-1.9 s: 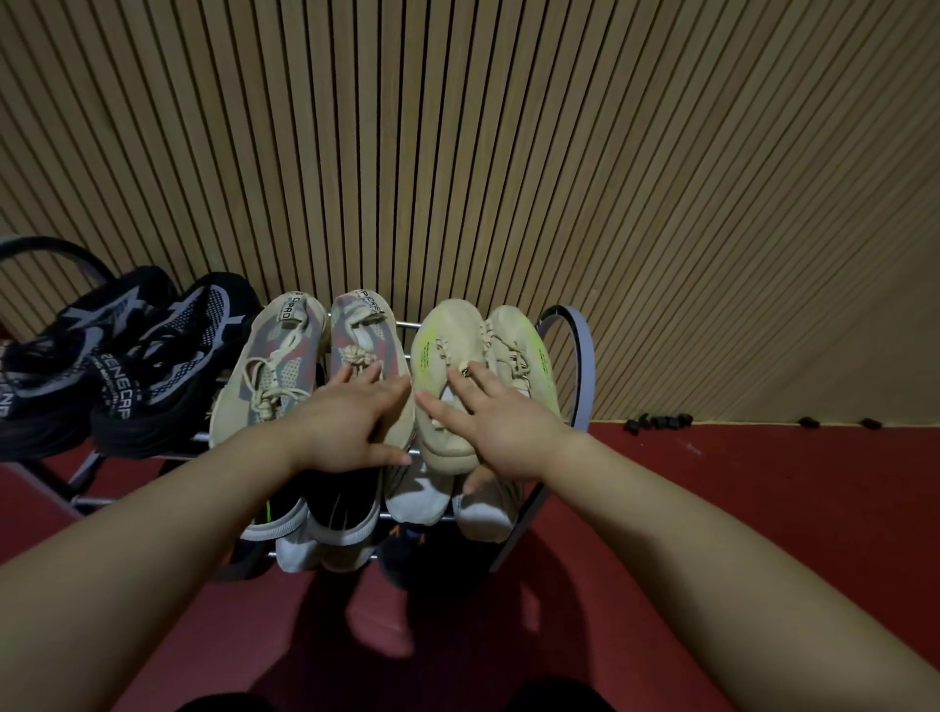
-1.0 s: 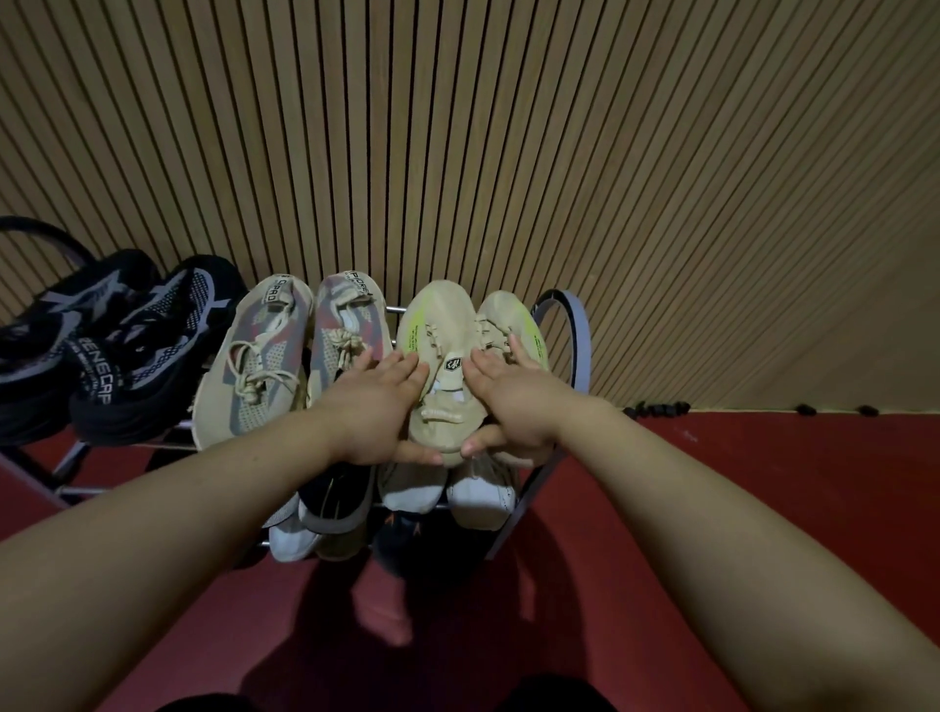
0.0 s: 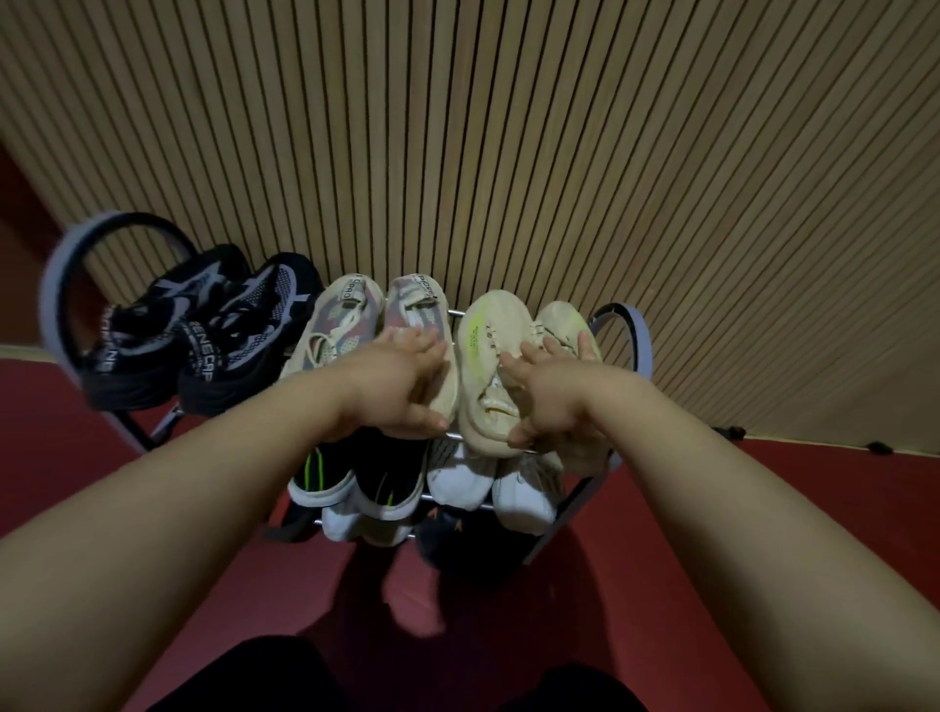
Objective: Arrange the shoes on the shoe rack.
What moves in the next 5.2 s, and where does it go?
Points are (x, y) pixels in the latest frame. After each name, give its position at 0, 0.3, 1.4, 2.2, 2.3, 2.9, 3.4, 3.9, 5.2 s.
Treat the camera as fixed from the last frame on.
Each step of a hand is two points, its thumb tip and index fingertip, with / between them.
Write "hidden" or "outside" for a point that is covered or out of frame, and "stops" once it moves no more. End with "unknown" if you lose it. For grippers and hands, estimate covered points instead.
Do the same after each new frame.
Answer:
beige sneaker with grey and pink panels: (420, 345) (420, 345) (508, 313) (502, 339) (489, 353) (414, 347) (251, 366) (234, 378) (263, 378)
beige sneaker with grey and pink panels: (335, 338) (335, 338) (335, 338) (335, 338) (335, 338) (335, 338) (335, 338) (363, 340) (425, 375)
left hand: (452, 420)/(451, 327) (349, 444)/(317, 331) (448, 331)/(491, 240) (449, 426)/(460, 252) (446, 441)/(463, 265) (433, 402)/(378, 267) (275, 403)/(202, 298) (256, 420)/(181, 314) (286, 423)/(218, 316)
right hand: (505, 434)/(496, 346) (404, 470)/(393, 351) (539, 336)/(503, 233) (607, 239)/(556, 214) (602, 240)/(548, 225) (450, 304)/(503, 257) (335, 402)/(404, 355) (416, 364)/(435, 306) (379, 354)/(392, 306)

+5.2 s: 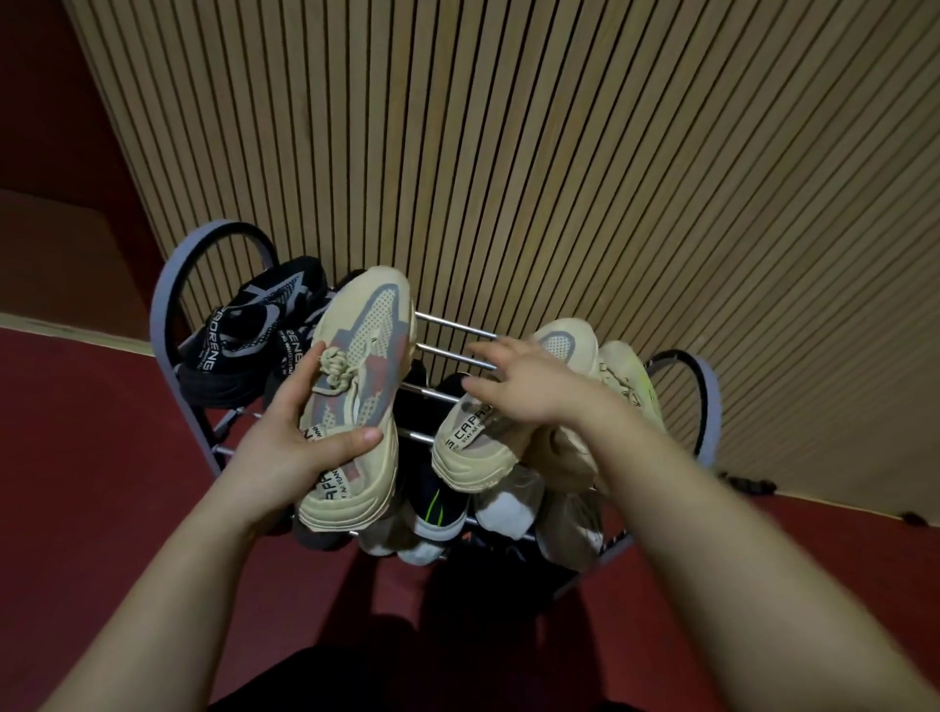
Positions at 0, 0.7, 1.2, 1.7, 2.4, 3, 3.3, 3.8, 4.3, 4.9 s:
beige sneaker with grey and pink panels: (360, 393) (353, 402) (398, 414) (392, 420) (392, 411) (404, 382) (408, 386) (410, 384) (410, 373) (411, 391)
beige sneaker with grey and pink panels: (514, 407) (470, 402) (485, 403) (479, 408) (467, 406) (473, 381) (476, 390) (485, 396) (479, 386) (499, 389)
left hand: (389, 441)/(328, 332) (376, 440)/(324, 352) (424, 450)/(380, 366) (409, 494)/(342, 391) (394, 524)/(367, 413) (398, 486)/(391, 393) (411, 469)/(395, 385) (400, 454)/(364, 364) (418, 467)/(431, 360) (511, 387)/(491, 332)
right hand: (460, 380)/(470, 334) (433, 455)/(478, 373) (442, 463)/(517, 413) (437, 466)/(523, 433) (438, 461)/(523, 428) (453, 430)/(527, 407) (445, 440)/(511, 416) (462, 406)/(510, 355) (501, 354)/(519, 334) (560, 370)/(542, 334)

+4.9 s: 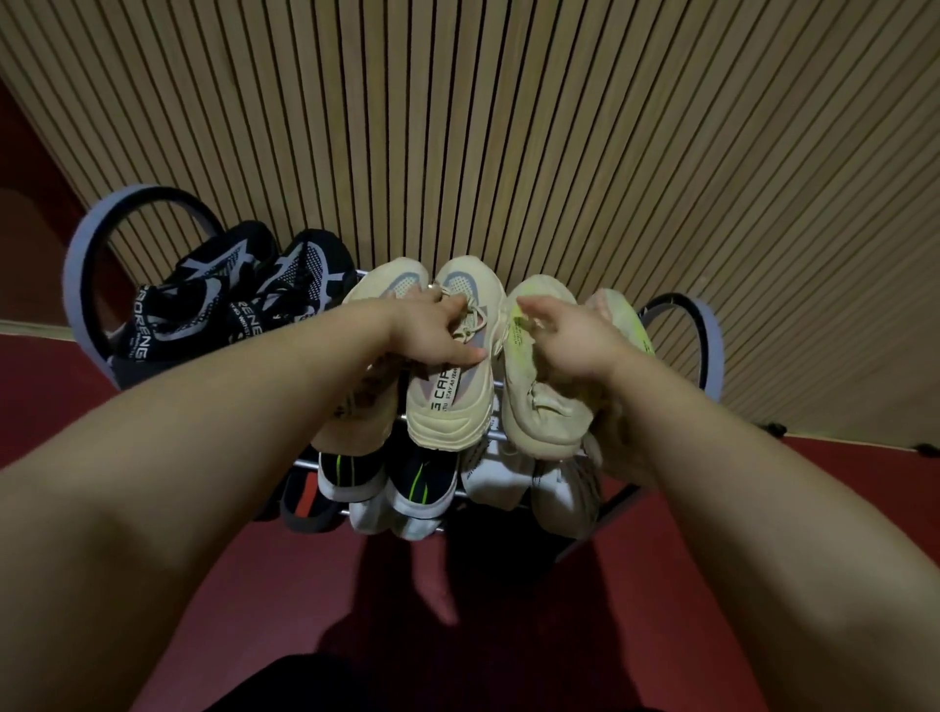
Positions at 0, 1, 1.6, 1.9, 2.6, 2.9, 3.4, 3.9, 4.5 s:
beige sneaker with grey and pink panels: (370, 360) (370, 360) (352, 362) (354, 360) (360, 361) (359, 353) (379, 333) (374, 336) (368, 340)
left hand: (484, 350)/(462, 289) (483, 361)/(475, 297) (433, 352)/(443, 290) (438, 334)/(434, 270) (392, 315)/(388, 285) (339, 477)/(386, 336) (358, 434)/(409, 321) (361, 453)/(402, 330) (292, 369)/(300, 310)
right hand: (540, 326)/(519, 288) (501, 321)/(486, 291) (483, 321)/(460, 288) (485, 306)/(480, 258) (427, 349)/(434, 319) (414, 444)/(417, 340) (411, 426)/(418, 340) (414, 434)/(419, 369) (301, 362)/(311, 300)

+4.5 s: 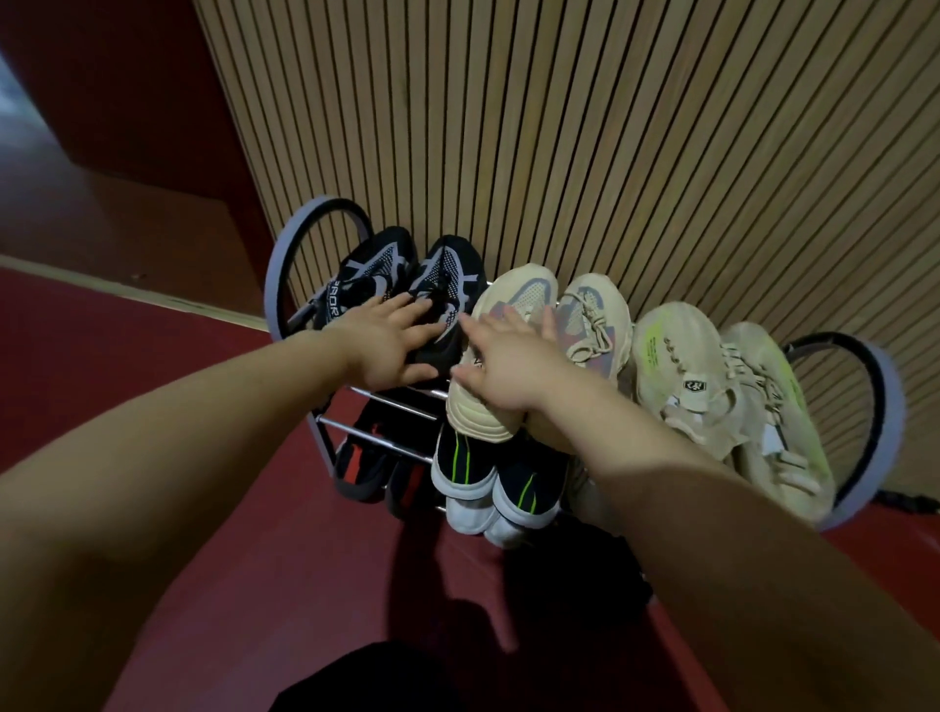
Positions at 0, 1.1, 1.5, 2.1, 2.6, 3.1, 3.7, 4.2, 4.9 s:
white knit sneaker: (610, 493) (610, 493) (610, 493) (610, 493) (610, 493) (610, 493) (610, 493) (598, 484) (608, 525)
left hand: (438, 367)/(446, 315) (439, 493)/(417, 420) (493, 485)/(450, 409) (484, 488)/(457, 430) (542, 530)/(541, 458) (553, 547)/(554, 488) (547, 549)/(554, 485) (516, 556)/(542, 502) (560, 530)/(544, 474)
right hand: (451, 362)/(461, 307) (498, 555)/(477, 483) (524, 517)/(551, 445) (525, 520)/(542, 467) (605, 552)/(635, 485) (597, 529)/(619, 480) (597, 534)/(629, 494) (600, 497)/(609, 494) (629, 553)/(631, 519)

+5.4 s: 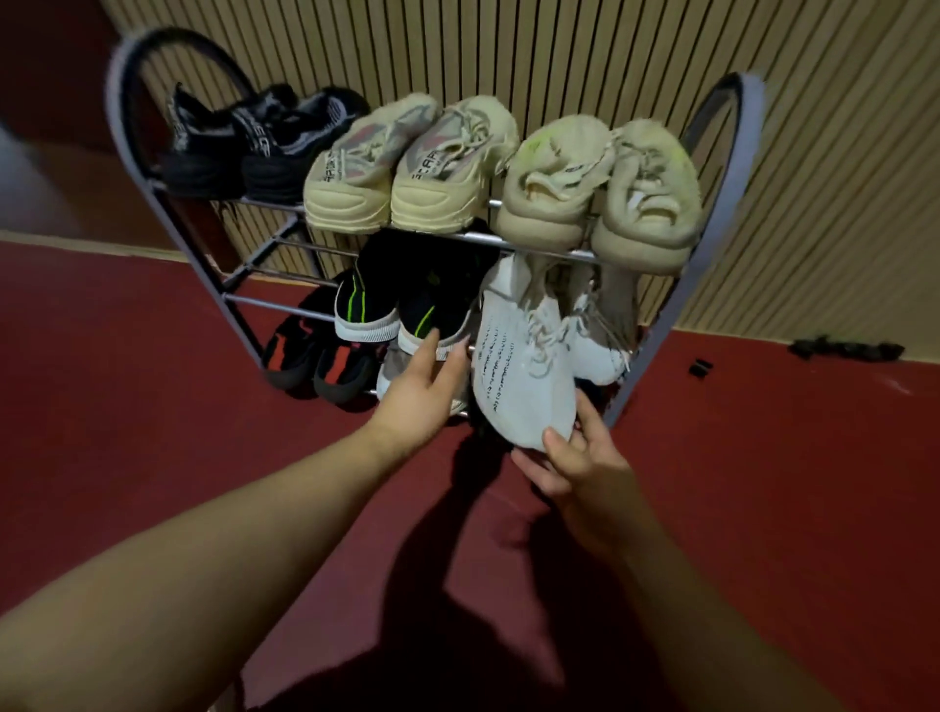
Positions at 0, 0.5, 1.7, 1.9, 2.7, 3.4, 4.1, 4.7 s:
white knit sneaker: (524, 352) (515, 396) (391, 546) (399, 558) (466, 485) (660, 543) (643, 517) (661, 529)
white knit sneaker: (599, 323) (599, 323) (599, 323) (599, 323) (599, 323) (599, 323) (542, 336) (522, 332)
left hand: (472, 344)/(439, 324) (473, 439)/(488, 397) (343, 464)/(372, 470) (355, 459)/(381, 458) (459, 505)/(448, 415) (563, 380)/(515, 365) (497, 377)/(481, 356) (511, 380)/(477, 363)
right hand: (530, 434)/(559, 385) (517, 501)/(535, 443) (479, 527)/(464, 486) (486, 542)/(469, 518) (490, 502)/(516, 460) (686, 532)/(705, 483) (663, 508)/(694, 469) (683, 525)/(706, 481)

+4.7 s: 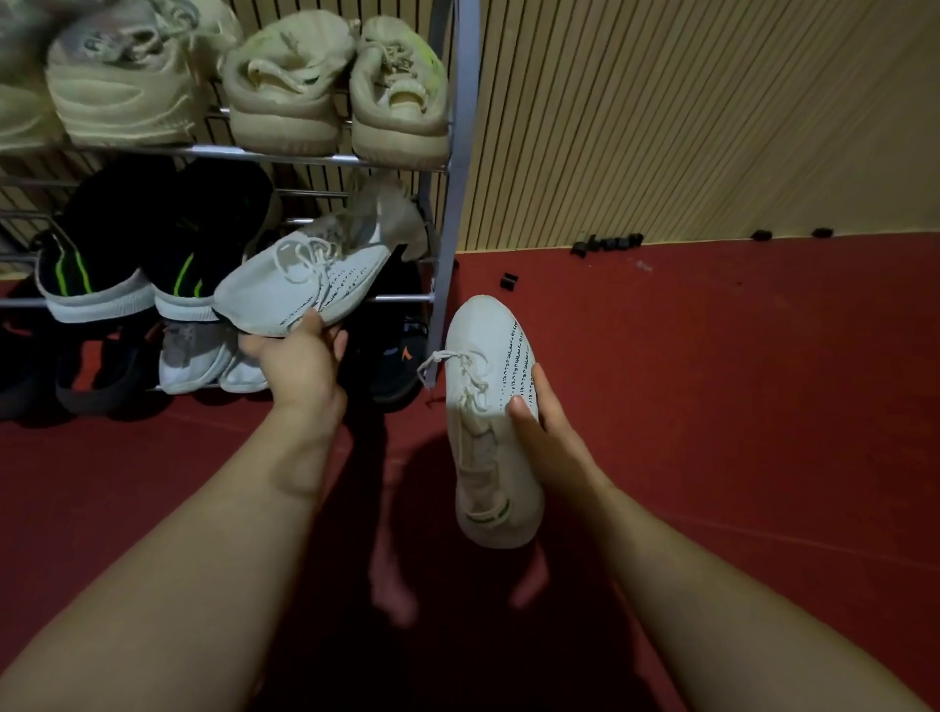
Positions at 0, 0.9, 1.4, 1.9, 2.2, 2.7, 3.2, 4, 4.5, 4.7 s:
white knit sneaker: (492, 418) (442, 378) (387, 430) (433, 403) (412, 392) (370, 382) (397, 332) (380, 308) (389, 287) (384, 276)
white knit sneaker: (316, 267) (299, 379) (292, 411) (330, 380) (325, 363) (291, 375) (295, 312) (290, 286) (304, 279) (301, 264)
left hand: (317, 321)/(273, 313) (186, 341)/(219, 329) (231, 360)/(253, 347) (330, 430)/(296, 320) (322, 397)/(298, 307) (293, 433)/(288, 346) (286, 371)/(274, 301) (305, 358)/(274, 290) (322, 346)/(290, 290) (312, 318)/(293, 268)
right hand: (510, 408)/(521, 366) (468, 345)/(447, 372) (410, 395)/(406, 428) (470, 376)/(459, 399) (460, 373)/(426, 404) (412, 356)/(360, 386) (408, 280)/(397, 319) (366, 408)/(414, 302) (392, 372)/(423, 298) (379, 349)/(413, 289)

